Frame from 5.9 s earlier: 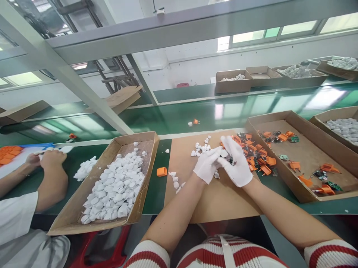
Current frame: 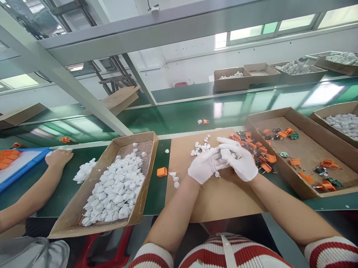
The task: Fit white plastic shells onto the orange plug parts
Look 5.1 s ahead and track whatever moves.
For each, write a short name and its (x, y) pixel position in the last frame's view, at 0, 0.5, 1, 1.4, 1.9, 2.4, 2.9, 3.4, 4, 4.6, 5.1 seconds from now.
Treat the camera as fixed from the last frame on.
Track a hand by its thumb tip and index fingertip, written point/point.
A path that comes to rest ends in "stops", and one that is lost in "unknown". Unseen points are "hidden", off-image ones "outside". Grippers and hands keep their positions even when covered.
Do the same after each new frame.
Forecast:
orange plug part with circuit board: hidden (221, 145) (217, 143) (222, 147) (212, 140) (205, 130) (199, 121) stops
white plastic shell: (225, 154) (222, 149) (223, 149) hidden hidden hidden (193, 125) stops
left hand: (217, 148)/(223, 152) (221, 150)/(223, 145) (221, 154)/(221, 147) (222, 155)/(224, 149) (214, 147)/(213, 145) unknown
right hand: (222, 155)/(217, 147) (223, 151)/(222, 138) (223, 152)/(221, 142) (222, 155)/(216, 147) (216, 154)/(222, 134) (216, 158)/(210, 149) (221, 146)/(217, 145) (215, 154)/(211, 149) (222, 157)/(220, 158) (224, 149)/(220, 140) (219, 152)/(217, 145)

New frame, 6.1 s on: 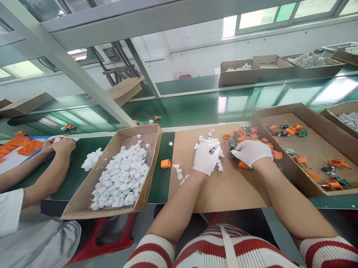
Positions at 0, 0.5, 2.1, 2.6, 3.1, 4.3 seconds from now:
orange plug part with circuit board: (235, 151) (226, 153) (221, 154) (218, 141) (220, 143) (224, 141)
white plastic shell: hidden hidden hidden hidden (229, 135) (226, 144)
left hand: (219, 147)/(223, 148) (228, 149)/(228, 144) (215, 141)/(216, 135) (207, 141)/(208, 136) (210, 139)/(212, 141) (223, 144)/(226, 141)
right hand: (233, 150)/(238, 156) (227, 142)/(228, 148) (223, 146)/(223, 141) (232, 137)/(227, 136) (235, 136)/(230, 130) (228, 147)/(223, 137)

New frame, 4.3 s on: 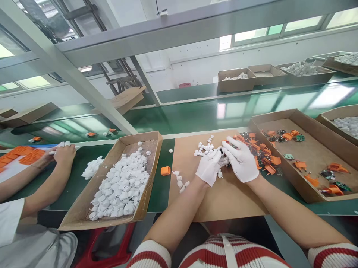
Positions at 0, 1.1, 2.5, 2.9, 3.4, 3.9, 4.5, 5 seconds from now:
orange plug part with circuit board: (223, 147) (221, 152) (221, 156) (220, 157) hidden hidden (224, 157) (225, 158)
left hand: (222, 150)/(224, 147) (223, 152)/(225, 153) (219, 150)/(221, 152) (221, 151)/(221, 154) unknown
right hand: (227, 153)/(221, 143) (223, 155)/(219, 144) (223, 156)/(218, 145) (225, 154)/(218, 150) (221, 157)/(215, 148) (221, 160)/(221, 140) (226, 152)/(219, 146) (224, 152)/(217, 149)

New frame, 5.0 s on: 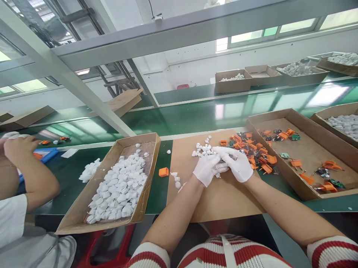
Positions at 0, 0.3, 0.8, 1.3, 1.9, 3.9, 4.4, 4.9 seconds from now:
orange plug part with circuit board: (224, 158) (224, 160) (227, 159) (225, 159) (224, 159) (199, 121) (198, 132) (198, 132)
white plastic shell: (217, 151) (221, 155) (218, 153) (216, 151) hidden (189, 122) hidden hidden
left hand: (223, 154)/(226, 157) (219, 153)/(224, 155) (216, 149)/(220, 153) (215, 149)/(222, 149) (223, 155)/(222, 156) (191, 122)/(188, 118) (196, 136)/(193, 134) unknown
right hand: (221, 152)/(214, 149) (219, 163)/(218, 140) (217, 159)/(231, 135) (211, 163)/(219, 141) (218, 160)/(212, 154) (221, 161)/(222, 164) (219, 158)/(217, 157) (215, 156)/(209, 152)

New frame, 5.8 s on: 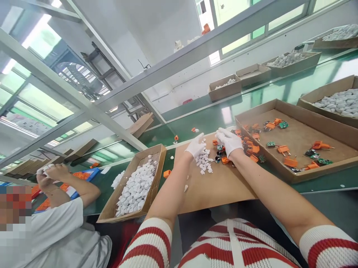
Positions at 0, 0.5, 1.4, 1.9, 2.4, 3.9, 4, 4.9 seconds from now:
orange plug part with circuit board: hidden (207, 136) (203, 147) (204, 140) (194, 142) (206, 143) (207, 146) (207, 147)
left hand: (209, 141)/(209, 135) (211, 137)/(207, 132) (204, 151)/(203, 142) (203, 145)/(206, 143) (200, 145)/(199, 142) (204, 146)/(208, 142) (205, 146)/(209, 144) (205, 146)/(211, 144)
right hand: (217, 132)/(217, 130) (215, 139)/(214, 136) (206, 144)/(207, 144) (210, 149)/(204, 145) (207, 146)/(208, 142) stops

